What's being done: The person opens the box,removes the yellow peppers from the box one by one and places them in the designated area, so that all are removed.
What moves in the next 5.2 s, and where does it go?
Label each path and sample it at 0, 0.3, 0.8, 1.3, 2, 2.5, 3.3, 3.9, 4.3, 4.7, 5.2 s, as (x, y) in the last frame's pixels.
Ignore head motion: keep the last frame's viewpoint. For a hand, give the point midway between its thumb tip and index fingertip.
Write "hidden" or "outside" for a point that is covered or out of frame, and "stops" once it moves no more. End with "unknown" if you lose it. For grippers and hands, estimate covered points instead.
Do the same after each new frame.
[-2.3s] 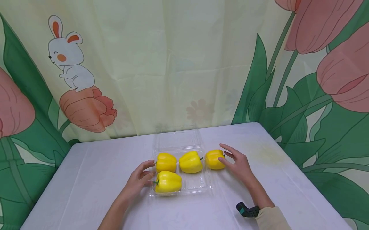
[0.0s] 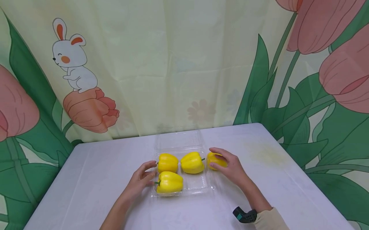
right hand: (212, 157) (210, 158) (209, 158) (205, 158) (202, 158) (201, 159) (198, 159) (195, 160) stops

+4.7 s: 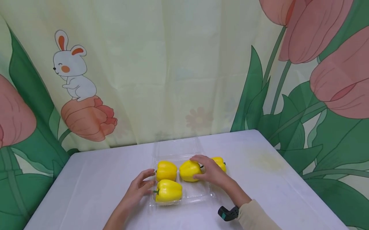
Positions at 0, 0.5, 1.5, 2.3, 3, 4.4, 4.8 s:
yellow bell pepper: (190, 171) (190, 171) (191, 170) (193, 170) (196, 169) (205, 170) (206, 170)
right hand: (193, 169) (193, 169) (195, 168) (197, 168) (201, 168) (210, 168) (212, 169)

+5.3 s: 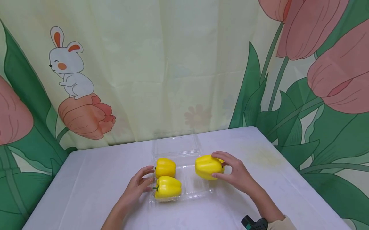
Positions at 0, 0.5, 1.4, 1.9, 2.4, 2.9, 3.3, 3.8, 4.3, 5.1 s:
yellow bell pepper: (208, 167) (210, 168) (213, 169) (215, 170) (217, 171) (218, 172) (220, 172) (221, 173) (223, 174) (225, 176)
right hand: (213, 166) (215, 167) (218, 167) (220, 168) (222, 169) (224, 169) (225, 170) (226, 171) (228, 172) (230, 174)

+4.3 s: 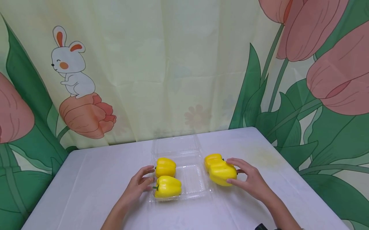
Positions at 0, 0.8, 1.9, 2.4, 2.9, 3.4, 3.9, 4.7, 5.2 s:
yellow bell pepper: (223, 174) (225, 176) (224, 181) (222, 182) stops
right hand: (228, 171) (230, 174) (228, 179) (226, 179) (224, 180) (224, 179) (224, 175) (220, 173) (218, 173)

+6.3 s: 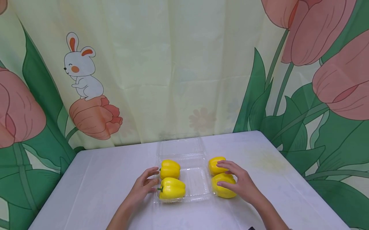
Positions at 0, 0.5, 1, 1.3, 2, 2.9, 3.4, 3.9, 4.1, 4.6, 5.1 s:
right hand: (219, 174) (217, 175) (215, 174) (215, 174) (212, 174) (208, 176) (205, 176) (201, 176) (200, 175) (196, 176) (194, 176)

